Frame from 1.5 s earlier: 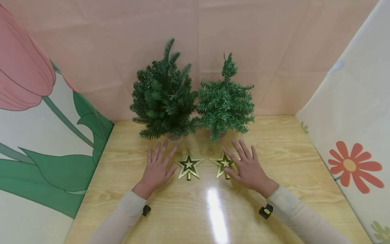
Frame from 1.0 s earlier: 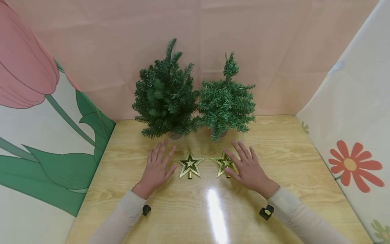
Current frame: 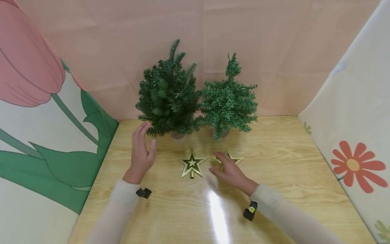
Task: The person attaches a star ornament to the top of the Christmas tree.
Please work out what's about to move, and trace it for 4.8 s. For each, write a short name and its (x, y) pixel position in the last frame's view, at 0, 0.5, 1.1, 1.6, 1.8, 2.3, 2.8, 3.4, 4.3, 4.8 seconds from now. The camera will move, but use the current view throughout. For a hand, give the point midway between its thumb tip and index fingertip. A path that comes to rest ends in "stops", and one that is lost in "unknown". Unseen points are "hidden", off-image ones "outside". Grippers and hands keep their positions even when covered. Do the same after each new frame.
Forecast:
left hand: (158, 131) (144, 117) (147, 116) (151, 114) stops
right hand: (218, 160) (211, 158) (207, 160) (207, 162) (205, 163) (206, 165) (205, 168) (205, 165) (205, 161) (206, 159)

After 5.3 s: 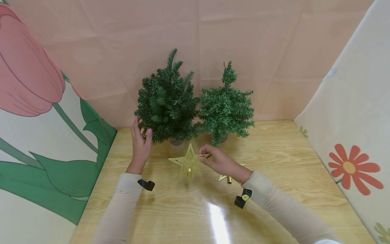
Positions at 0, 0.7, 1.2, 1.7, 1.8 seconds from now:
gold star tree topper: (190, 161) (189, 139) (188, 122) (187, 106) (186, 103)
right hand: (206, 158) (207, 136) (207, 119) (206, 103) (205, 101)

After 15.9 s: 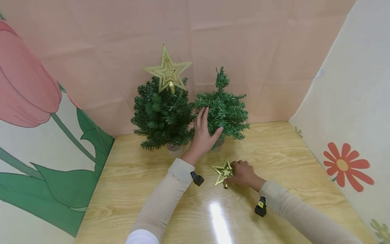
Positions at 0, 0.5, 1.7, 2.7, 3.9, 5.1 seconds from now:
gold star tree topper: (225, 173) (228, 171) (234, 159) (241, 149) (243, 129) (238, 57)
right hand: (235, 173) (236, 171) (244, 156) (251, 148) (255, 128) (252, 55)

